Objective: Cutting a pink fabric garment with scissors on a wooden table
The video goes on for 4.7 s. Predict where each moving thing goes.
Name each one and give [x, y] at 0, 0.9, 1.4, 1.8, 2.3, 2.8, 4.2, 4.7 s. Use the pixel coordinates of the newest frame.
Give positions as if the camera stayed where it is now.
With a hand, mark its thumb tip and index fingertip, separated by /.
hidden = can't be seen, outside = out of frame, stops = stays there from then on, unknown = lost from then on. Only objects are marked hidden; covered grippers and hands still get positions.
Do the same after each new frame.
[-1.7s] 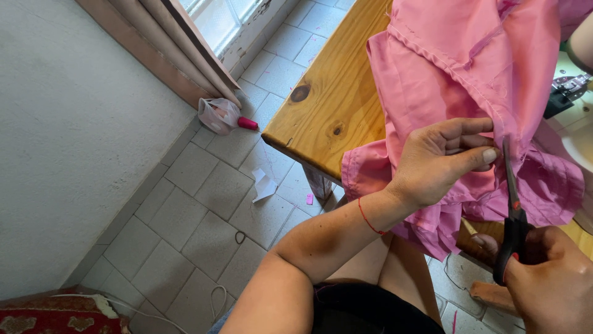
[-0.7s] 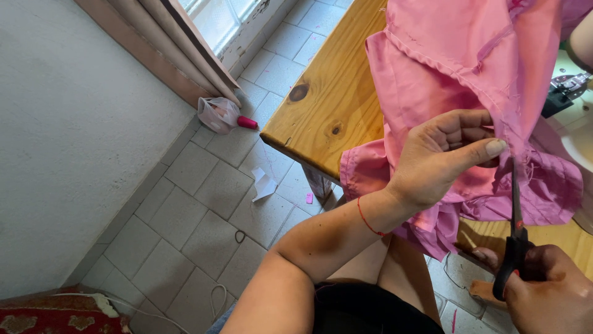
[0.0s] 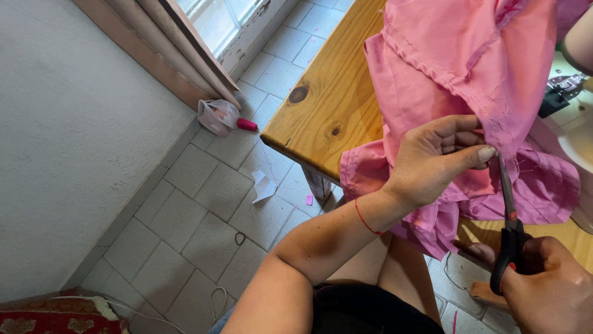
left hand: [488, 154]/[486, 122] [486, 158]/[484, 127] [487, 132]/[485, 112] [494, 154]/[491, 118] [492, 156]/[487, 121] [486, 155]/[483, 124] [487, 161]/[484, 133] [487, 144]/[486, 123]
right hand: [480, 249]/[512, 257] [486, 241]/[515, 248] [491, 243]/[513, 250] [482, 251]/[516, 267] [482, 249]/[513, 265] [481, 245]/[515, 255] [500, 243]/[518, 242] [484, 245]/[517, 261]

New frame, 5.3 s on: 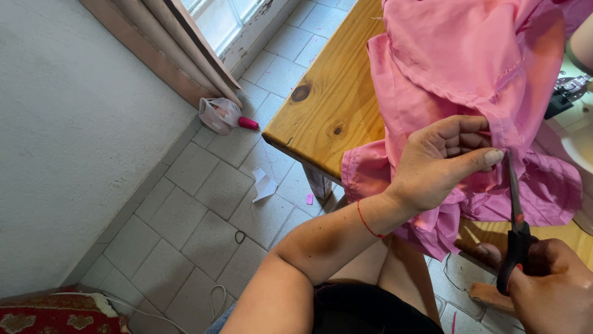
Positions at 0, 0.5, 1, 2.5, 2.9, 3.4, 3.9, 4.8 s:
black-handled scissors: [518, 223] [519, 214] [517, 210] [512, 213] [511, 210] [517, 221] [515, 218] [513, 207]
left hand: [496, 159]/[494, 123] [496, 166]/[492, 131] [494, 162]/[489, 129] [489, 160]/[488, 130] [490, 162]/[486, 131] [484, 139]/[481, 121] [489, 153]/[480, 115] [487, 156]/[481, 122]
right hand: [482, 246]/[513, 257] [488, 243]/[520, 248] [500, 244]/[521, 246] [481, 245]/[508, 250] [484, 240]/[510, 247] [486, 244]/[514, 259] [488, 242]/[516, 253] [491, 236]/[518, 239]

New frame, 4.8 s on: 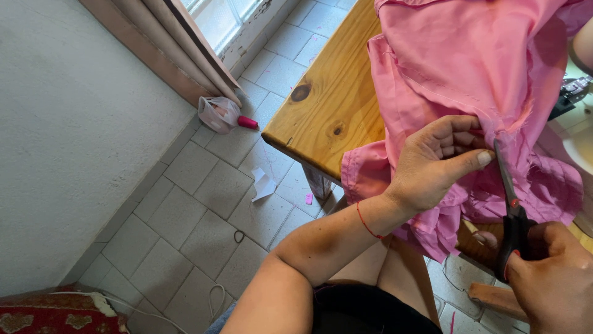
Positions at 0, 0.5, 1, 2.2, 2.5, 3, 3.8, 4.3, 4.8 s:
left hand: [489, 159]/[483, 124] [487, 140]/[480, 119] [487, 151]/[482, 130] [482, 148]/[479, 131] [488, 155]/[483, 135] [481, 154]/[477, 133] [482, 158]/[475, 140] [482, 159]/[477, 139] [477, 146]/[475, 125]
right hand: [492, 238]/[519, 242] [514, 255]/[522, 248] [488, 246]/[520, 251] [503, 249]/[519, 246] [488, 245]/[513, 246] [488, 246]/[515, 245] [482, 235]/[513, 239] [487, 235]/[513, 239] [489, 237]/[514, 242]

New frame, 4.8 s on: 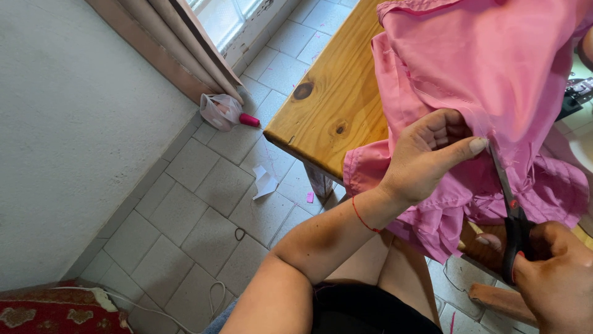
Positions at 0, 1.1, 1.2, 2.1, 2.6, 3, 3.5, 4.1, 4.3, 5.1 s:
left hand: [482, 147]/[481, 126] [483, 156]/[475, 137] [482, 156]/[476, 138] [488, 161]/[480, 140] [485, 149]/[481, 129] [485, 153]/[474, 120] [484, 157]/[478, 125] [485, 151]/[479, 129] [481, 142]/[476, 116] [480, 154]/[471, 120]
right hand: [492, 239]/[517, 244] [490, 240]/[518, 240] [490, 238]/[516, 239] [507, 241]/[522, 239] [513, 250]/[522, 243] [501, 248]/[524, 252] [504, 240]/[526, 236] [513, 250]/[523, 247] [507, 247]/[524, 247] [500, 244]/[524, 245]

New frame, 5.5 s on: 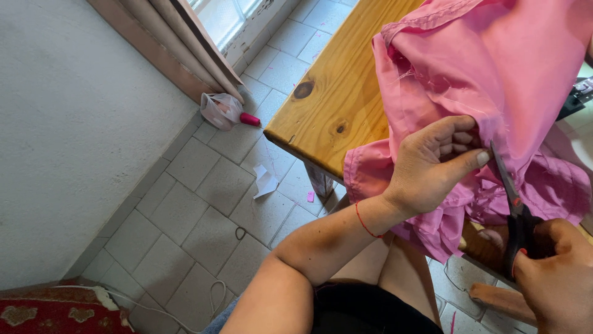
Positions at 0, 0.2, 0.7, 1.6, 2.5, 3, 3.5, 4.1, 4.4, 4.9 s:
left hand: [485, 158]/[476, 126] [486, 160]/[477, 126] [486, 145]/[474, 116] [484, 157]/[472, 119] [486, 148]/[478, 108] [482, 148]/[462, 108] [479, 155]/[463, 109] [483, 158]/[467, 114] [480, 161]/[466, 116] [485, 166]/[476, 122]
right hand: [519, 249]/[528, 239] [497, 237]/[521, 241] [522, 255]/[526, 242] [495, 241]/[520, 241] [487, 238]/[516, 247] [500, 247]/[523, 245] [514, 246]/[527, 233] [501, 241]/[518, 244] [492, 234]/[517, 236] [499, 234]/[515, 234]

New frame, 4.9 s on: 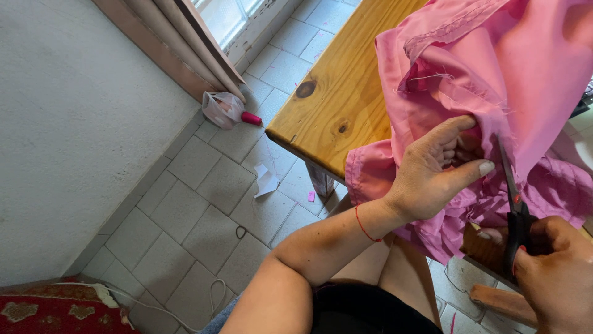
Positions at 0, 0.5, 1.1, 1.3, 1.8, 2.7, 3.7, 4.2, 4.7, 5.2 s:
left hand: [489, 168]/[481, 124] [483, 146]/[468, 110] [477, 154]/[465, 108] [479, 156]/[464, 109] [484, 139]/[476, 119] [476, 151]/[468, 104] [475, 132]/[467, 95] [473, 147]/[465, 112] [473, 154]/[463, 109] [480, 157]/[472, 128]
right hand: [501, 236]/[518, 237] [500, 247]/[518, 246] [495, 235]/[524, 242] [516, 245]/[526, 236] [507, 249]/[519, 245] [513, 249]/[524, 237] [519, 255]/[523, 243] [509, 248]/[527, 240] [519, 246]/[524, 234] [515, 247]/[521, 238]

